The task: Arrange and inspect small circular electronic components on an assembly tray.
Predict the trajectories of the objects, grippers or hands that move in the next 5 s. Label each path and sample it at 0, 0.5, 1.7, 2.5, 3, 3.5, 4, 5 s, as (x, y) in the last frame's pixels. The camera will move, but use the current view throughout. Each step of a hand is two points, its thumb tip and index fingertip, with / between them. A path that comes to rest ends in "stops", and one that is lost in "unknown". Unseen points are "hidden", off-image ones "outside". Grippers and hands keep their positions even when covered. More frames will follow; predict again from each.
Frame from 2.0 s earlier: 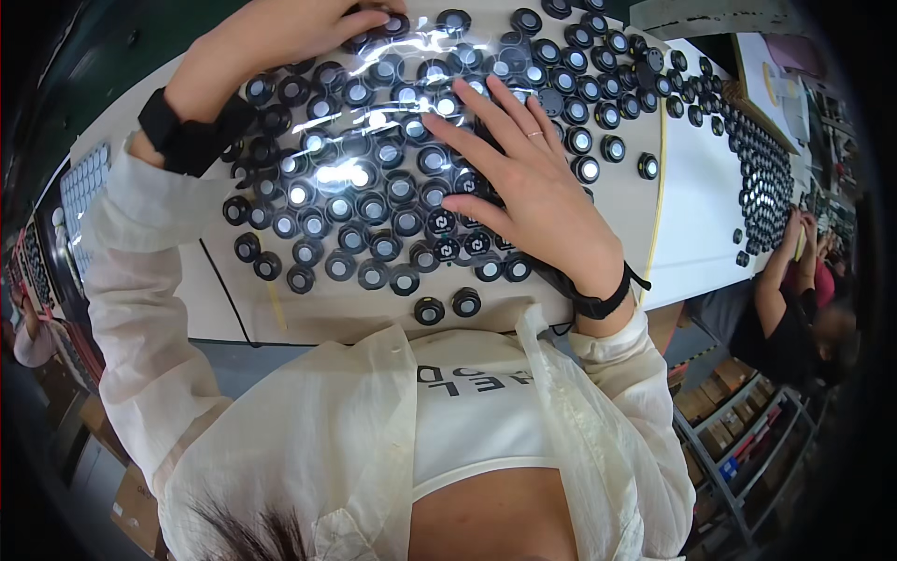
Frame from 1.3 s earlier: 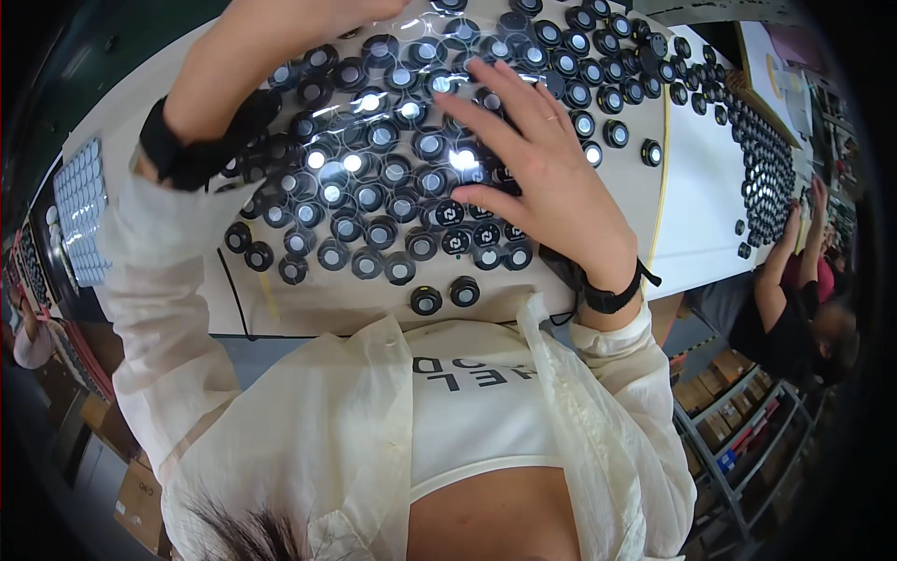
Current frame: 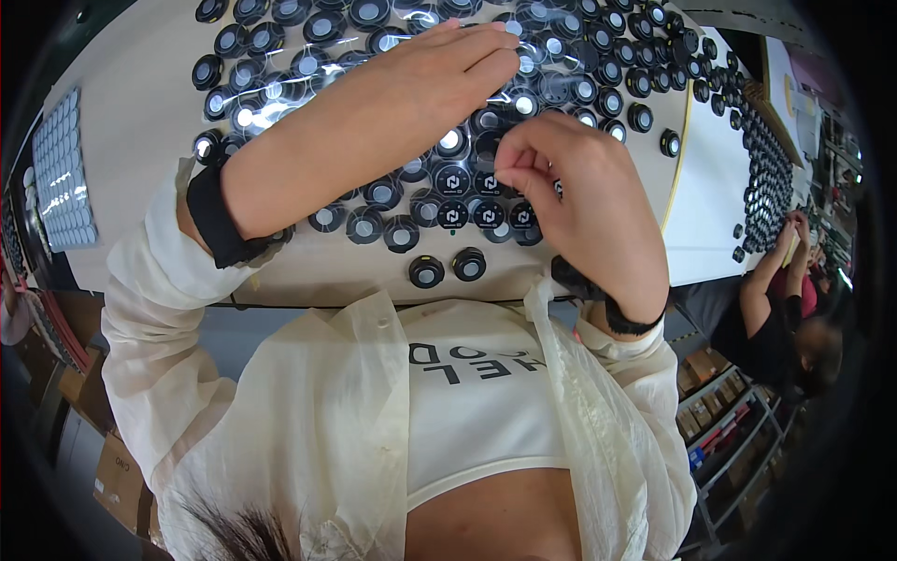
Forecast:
clear plastic sticker sheet: (399, 119) (423, 101) (423, 101) (423, 101) (423, 101) (423, 101) (423, 101) (416, 121)
round black component: (504, 58) (517, 15) (495, 59) (505, 43) (496, 24) hidden hidden hidden
round black component: hidden outside outside outside outside outside outside (508, 87)
round black logo sticker: (489, 151) (576, 94) (505, 60) (510, 43) (499, 24) hidden hidden hidden
round black logo sticker: hidden (536, 146) (536, 146) (536, 146) (536, 146) (536, 146) (536, 146) (514, 175)
left hand: (465, 95)/(515, 60) (486, 61)/outside (474, 103)/(478, 24) (498, 76)/(483, 21) (472, 60)/outside outside outside (485, 94)/(531, 61)
right hand: (518, 167)/(518, 162) (596, 105)/(603, 63) (526, 66)/(534, 41) (534, 53)/(544, 30) (534, 78)/(546, 38) (510, 141)/(508, 95) (558, 177)/(557, 150) (532, 190)/(538, 180)

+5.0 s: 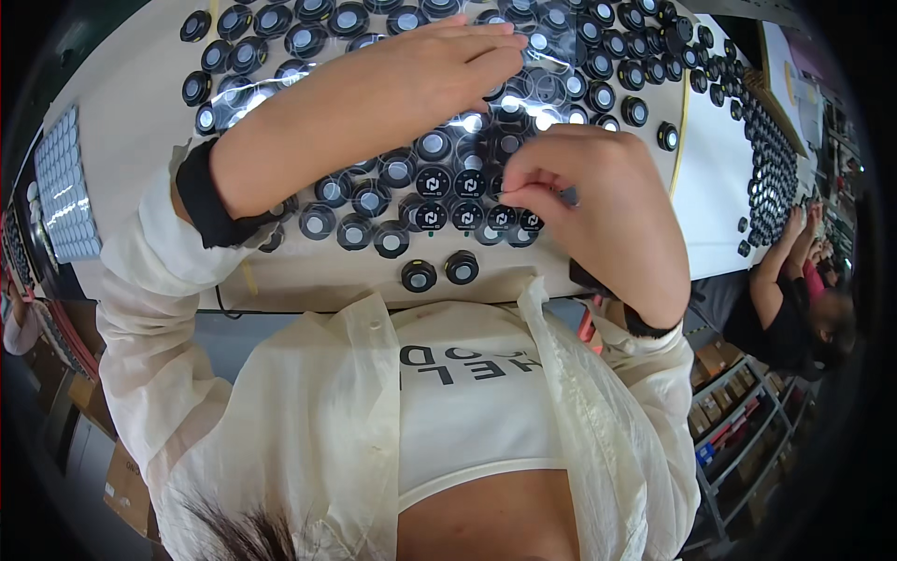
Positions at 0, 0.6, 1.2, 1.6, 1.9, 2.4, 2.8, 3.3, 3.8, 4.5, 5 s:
clear plastic sticker sheet: (406, 126) (413, 102) (413, 102) (413, 102) (413, 102) (413, 102) (413, 102) (413, 102) (393, 116) (420, 110) (420, 110)
round black component: (492, 90) (518, 62) (514, 76) (516, 78) (510, 74) hidden hidden hidden hidden hidden hidden
round black logo sticker: (500, 180) (560, 95) (521, 84) (516, 82) (502, 76) hidden hidden hidden hidden hidden hidden
round black logo sticker: (510, 180) (510, 180) (510, 180) (510, 180) (510, 180) (510, 180) (510, 180) (508, 181) (508, 181) (521, 103) (517, 90)
left hand: (476, 96)/(520, 61) (458, 103)/(489, 28) (457, 108)/(482, 32) (462, 110)/(488, 35) (451, 99)/(478, 37) outside outside (479, 105)/(498, 60) (485, 125)/(508, 85) (472, 128)/(485, 26) (468, 120)/(494, 40)
right hand: (525, 194)/(530, 184) (567, 114)/(574, 81) (534, 97)/(541, 81) (524, 92)/(528, 77) (510, 86)/(523, 86) (512, 79)/(522, 66) (550, 157)/(552, 134) (523, 178)/(527, 167) (530, 175)/(535, 169) (544, 116)/(547, 71) (539, 99)/(537, 71)

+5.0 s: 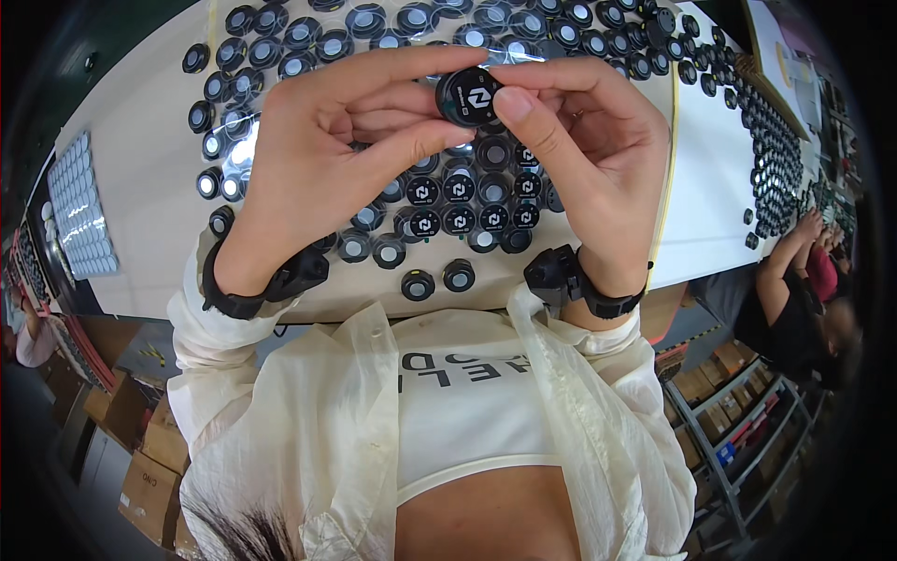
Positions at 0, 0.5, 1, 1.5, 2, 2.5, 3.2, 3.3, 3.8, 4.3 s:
round black component: (467, 97) (456, 90) (490, 96) (496, 89) (492, 82) hidden hidden hidden hidden hidden
round black component: outside outside outside outside outside outside (330, 5) (463, 81) (492, 113) (492, 111)
round black logo sticker: (476, 98) (460, 90) (490, 96) (497, 90) (491, 82) hidden hidden hidden hidden hidden
round black logo sticker: (526, 154) (526, 154) (526, 154) (526, 154) (526, 154) (526, 154) (526, 154) (529, 153) (526, 155) (539, 175)
left hand: (441, 132)/(458, 52) (438, 124)/(463, 51) (461, 125)/(498, 52) (476, 125)/(494, 39) (470, 114)/(483, 48) outside (378, 10)/outside (460, 103)/(481, 59) (487, 139)/(508, 97) (486, 134)/(508, 96)
right hand: (502, 104)/(498, 77) (484, 104)/(484, 78) (518, 89)/(481, 57) (518, 112)/(510, 55) (499, 101)/(499, 64) (475, 134)/(489, 54) (541, 155)/(542, 128) (546, 152)/(546, 129) (540, 148)/(547, 136) (570, 176)/(575, 167)

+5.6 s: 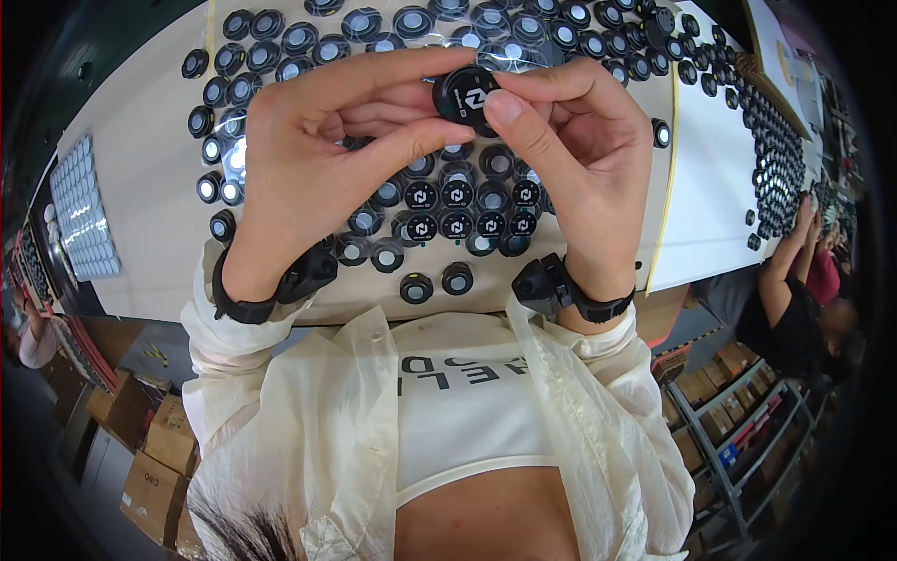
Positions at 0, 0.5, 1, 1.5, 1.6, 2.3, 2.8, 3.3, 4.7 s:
round black component: (195, 63) (195, 63) (195, 63) (195, 63) (195, 63) (433, 140) (436, 131) (427, 141) (442, 108)
round black logo sticker: (457, 195) (457, 195) (457, 195) (457, 195) (457, 195) (459, 194) (456, 234) (484, 163) (451, 104)
left hand: (440, 136)/(457, 56) (436, 123)/(452, 53) outside (178, 41)/(208, 0) (183, 79)/(212, 35) (427, 158)/(457, 114) (430, 151)/(458, 111) (412, 176)/(426, 82) (425, 135)/(437, 68)
right hand: (490, 105)/(499, 92) (477, 98)/(486, 81) (491, 99)/(494, 26) (546, 143)/(538, 110) (547, 153)/(543, 126) (471, 195)/(475, 179) (483, 221)/(484, 217) (499, 176)/(510, 142) (470, 125)/(465, 87)

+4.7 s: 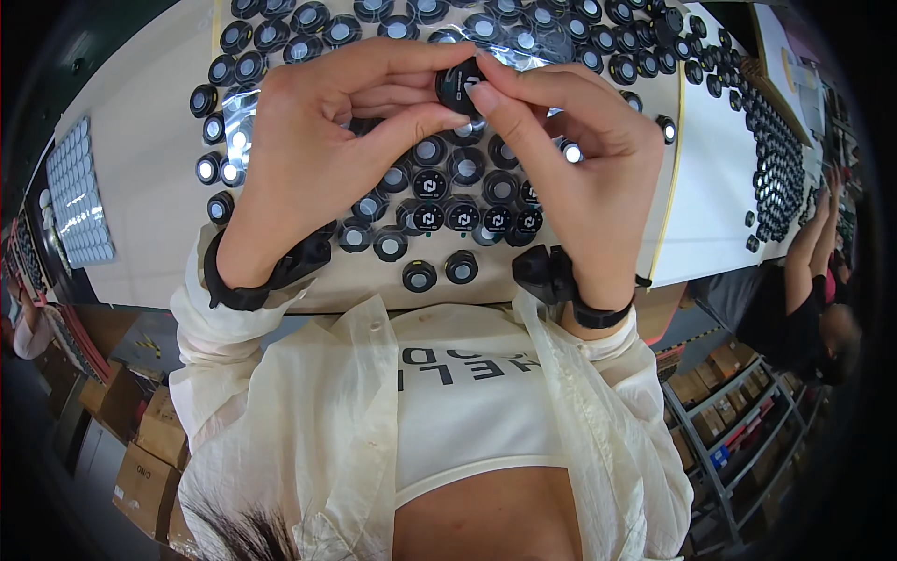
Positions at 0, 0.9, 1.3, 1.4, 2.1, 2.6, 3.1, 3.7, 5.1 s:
clear plastic sticker sheet: (399, 123) (399, 123) (399, 123) (399, 123) (381, 132) (392, 126) stops
round black component: (203, 100) (203, 100) (195, 99) (211, 81) (420, 116) (379, 128) (422, 109) (426, 107) hidden
round black logo sticker: (430, 185) (430, 185) (430, 185) (427, 185) (431, 192) (453, 178) (443, 114) (442, 106) hidden
left hand: (438, 118)/(453, 51) (178, 77)/(186, 42) (204, 105)/(193, 84) (230, 99)/(219, 68) (414, 132)/(443, 89) (376, 164)/(387, 88) (405, 150)/(417, 60) (405, 144)/(422, 63) (187, 5)/outside
right hand: (485, 109)/(481, 71) (541, 142)/(532, 102) (473, 199)/(469, 170) (455, 193)/(452, 169) (459, 194)/(457, 187) (478, 184)/(488, 151) (471, 123)/(465, 81) (462, 113)/(464, 78) (515, 160)/(508, 93)

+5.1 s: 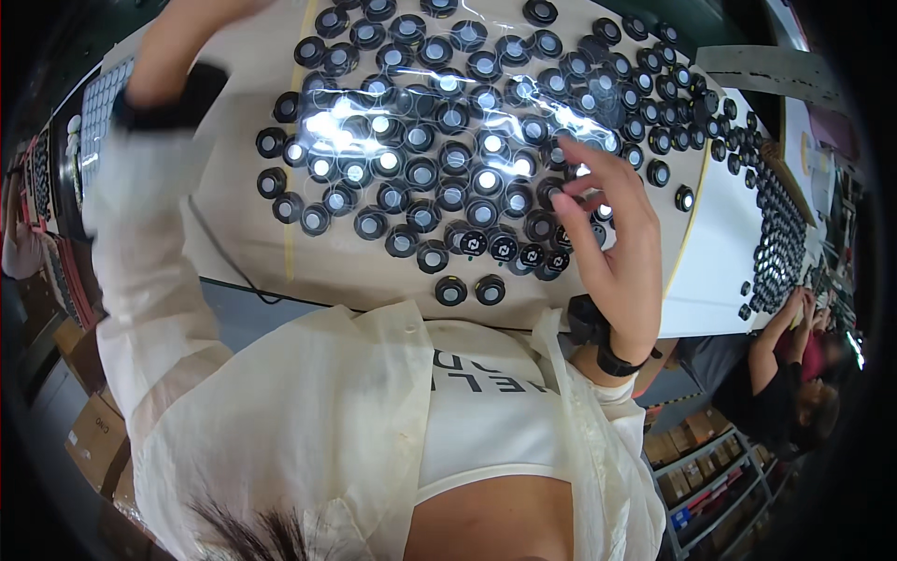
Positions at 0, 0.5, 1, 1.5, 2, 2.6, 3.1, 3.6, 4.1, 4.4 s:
clear plastic sticker sheet: (455, 137) (455, 137) (433, 130) (455, 94) (451, 89) (490, 76) stops
round black component: (271, 142) (249, 153) (463, 195) (507, 115) (512, 117) (480, 127) (498, 133) stops
round black logo sticker: (503, 248) (503, 248) (501, 230) (522, 171) (526, 184) (567, 157) (530, 141) stops
left hand: outside (242, 174)/(248, 124) (434, 199)/(468, 161) (490, 128)/(539, 93) (488, 127)/(535, 97) (467, 178)/(492, 76) (479, 160)/(509, 87) (480, 160)/(511, 94) (473, 159)/(503, 92) (481, 157)/(508, 93)
right hand: (552, 201)/(555, 141) (525, 243)/(525, 217) (519, 215)/(524, 208) (533, 160)/(534, 151) (556, 181)/(552, 177) (567, 164)/(574, 126) (534, 145)/(531, 106) stops

